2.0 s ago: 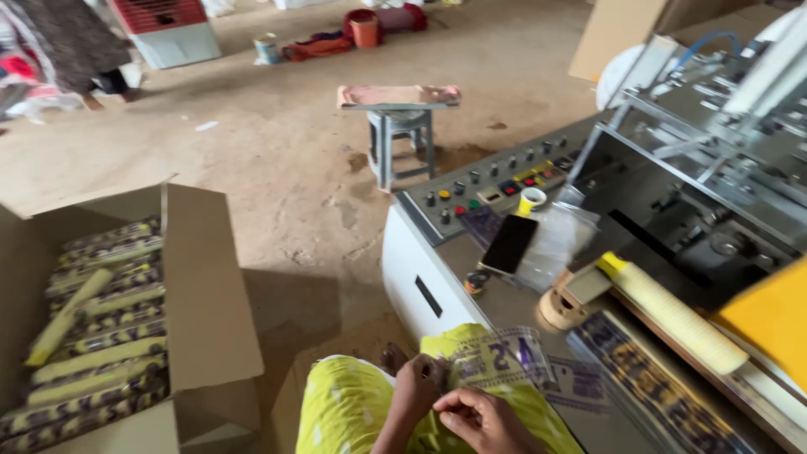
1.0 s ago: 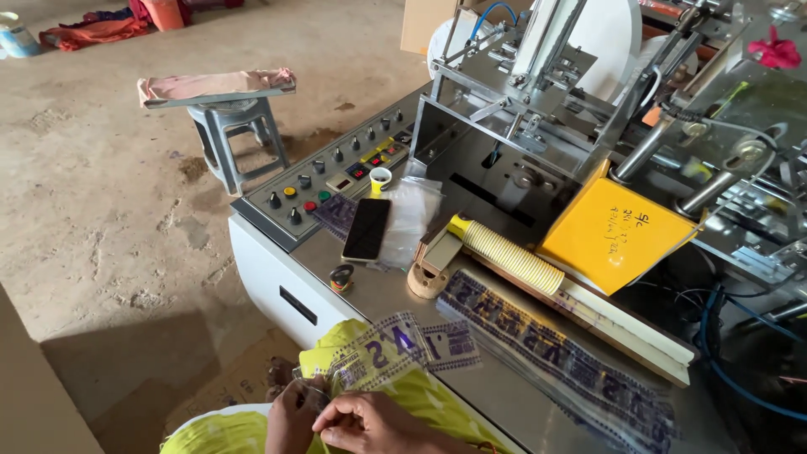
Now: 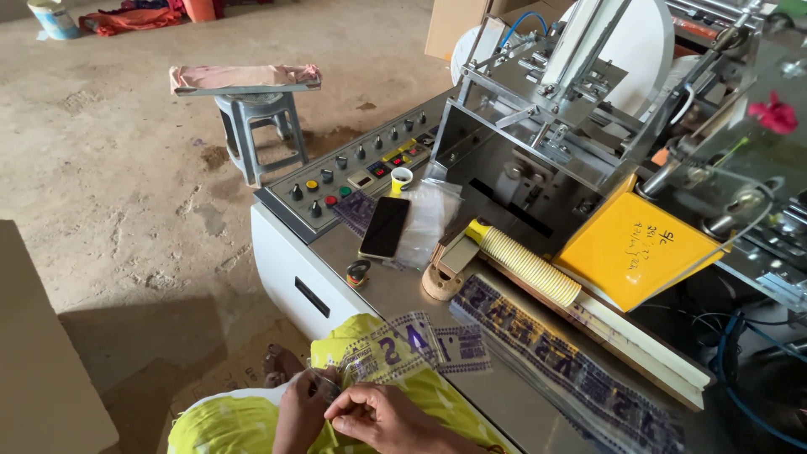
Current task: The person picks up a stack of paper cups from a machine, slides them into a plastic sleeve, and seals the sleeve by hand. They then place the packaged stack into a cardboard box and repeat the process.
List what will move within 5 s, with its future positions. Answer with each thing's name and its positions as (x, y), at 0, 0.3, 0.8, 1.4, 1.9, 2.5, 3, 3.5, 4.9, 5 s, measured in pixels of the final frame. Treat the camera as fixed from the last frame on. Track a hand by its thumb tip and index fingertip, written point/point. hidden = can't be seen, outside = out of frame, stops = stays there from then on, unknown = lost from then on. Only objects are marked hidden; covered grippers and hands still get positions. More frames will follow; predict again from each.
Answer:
left hand: (328, 378)/(325, 374) (330, 376)/(328, 377) (333, 370)/(332, 368) (334, 365)/(328, 375) (338, 366)/(331, 374) (339, 361)/(330, 376) stops
right hand: (337, 426)/(333, 420) (339, 423)/(335, 419) (348, 414)/(342, 410) (348, 406)/(345, 402) (348, 407)/(343, 403) (348, 405)/(345, 403) (351, 405)/(346, 400) (352, 402)/(346, 398) stops

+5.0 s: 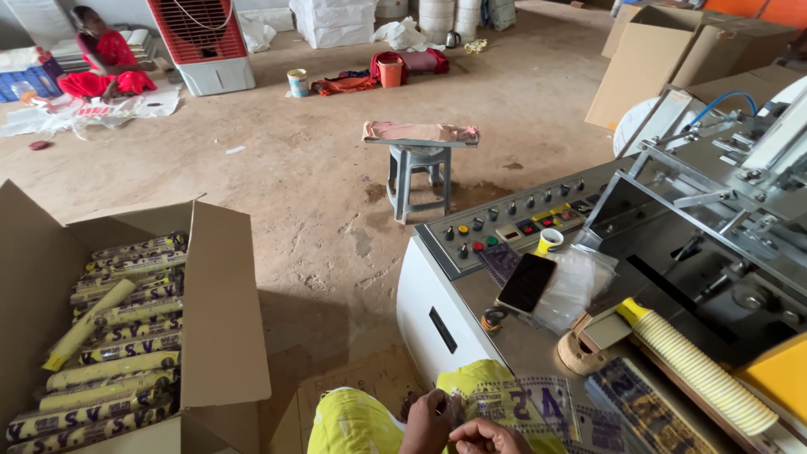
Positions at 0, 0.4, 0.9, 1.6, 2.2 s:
left hand: (458, 398)/(445, 409) (457, 399)/(446, 411) (456, 399)/(446, 406) (449, 392)/(442, 400) (444, 383)/(446, 396)

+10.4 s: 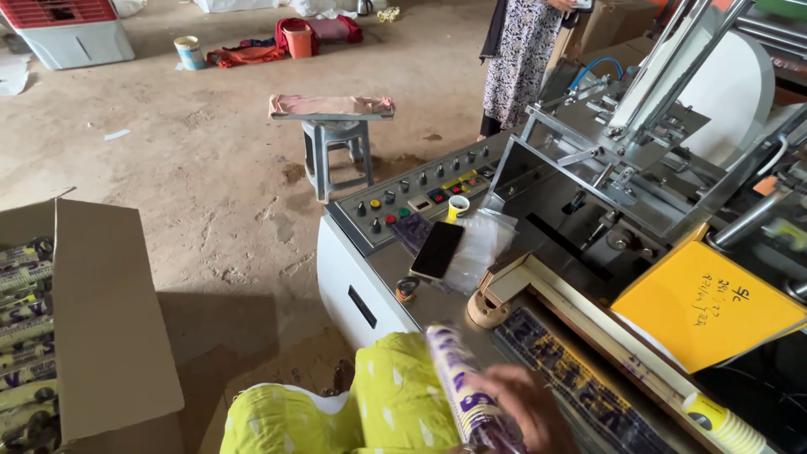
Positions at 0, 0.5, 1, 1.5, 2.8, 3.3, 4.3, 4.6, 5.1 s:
clear plastic sleeve with purple print: (470, 393) (464, 395) (462, 389) (482, 404) (471, 403) (470, 418) (57, 329) outside outside
long stack of yellow paper cups: (470, 393) (464, 395) (462, 389) (482, 404) (471, 403) (470, 418) (56, 330) outside outside
right hand: (476, 436)/(489, 373) (509, 397)/(488, 367) (502, 449)/(500, 429) (491, 424)/(471, 412) (462, 443)/(487, 449) (501, 425)/(518, 423) (426, 387)/(423, 381) (430, 381)/(427, 375) (429, 397)/(422, 389)

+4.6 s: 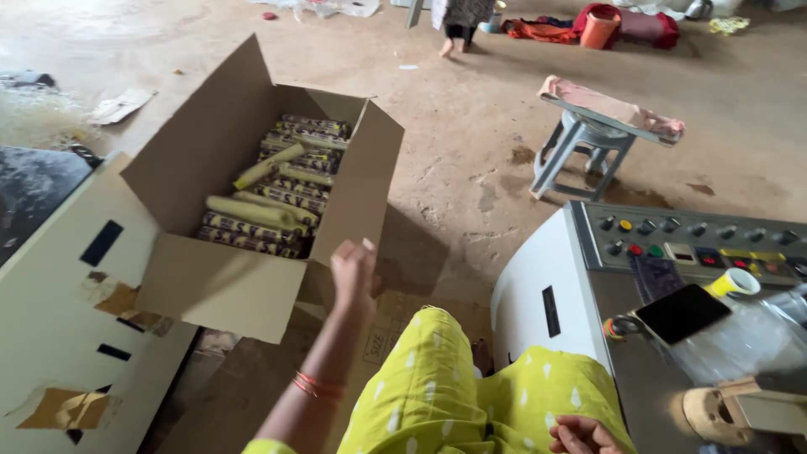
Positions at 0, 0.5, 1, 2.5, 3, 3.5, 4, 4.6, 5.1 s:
left hand: (368, 248)/(358, 249) (542, 381)/(530, 367) (544, 380)/(536, 372) (579, 399)/(575, 391) (577, 408)/(572, 395) (575, 405)/(567, 392) (572, 402)/(569, 385) (578, 408)/(572, 387) (584, 410)/(577, 387)
right hand: (565, 432)/(564, 424) (567, 447)/(563, 434) (566, 445)/(559, 435) (629, 381)/(579, 369) (653, 389)/(585, 368) (651, 389)/(583, 367) (653, 390)/(587, 367) (654, 390)/(586, 367) (651, 387)/(583, 362)

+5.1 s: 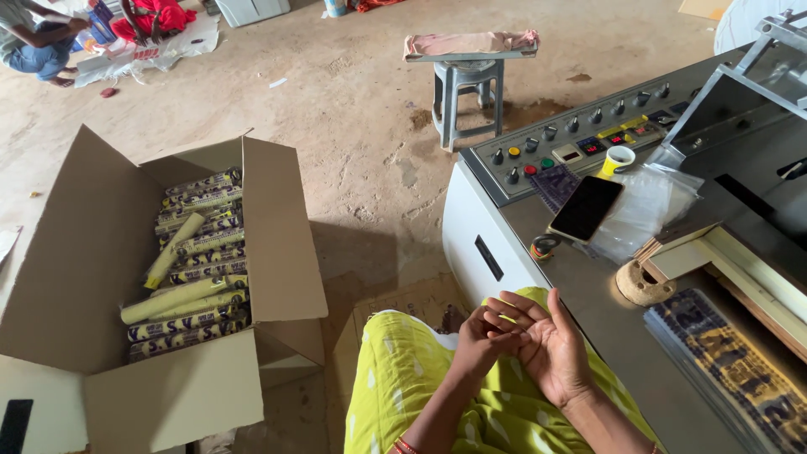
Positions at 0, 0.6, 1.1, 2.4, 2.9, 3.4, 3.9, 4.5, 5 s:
left hand: (522, 335)/(511, 317) (520, 336)/(509, 319) (520, 336)/(509, 318) (520, 336)/(508, 321) (522, 335)/(511, 319) (520, 334)/(510, 323) (519, 334)/(510, 322) (501, 321)/(500, 313) (490, 323)/(491, 318)
right hand: (558, 289)/(502, 295) (558, 290)/(501, 296) (558, 290)/(502, 296) (556, 290)/(501, 296) (557, 288)/(503, 295) (556, 288)/(502, 295) (554, 289)/(501, 296) (551, 290)/(503, 294) outside

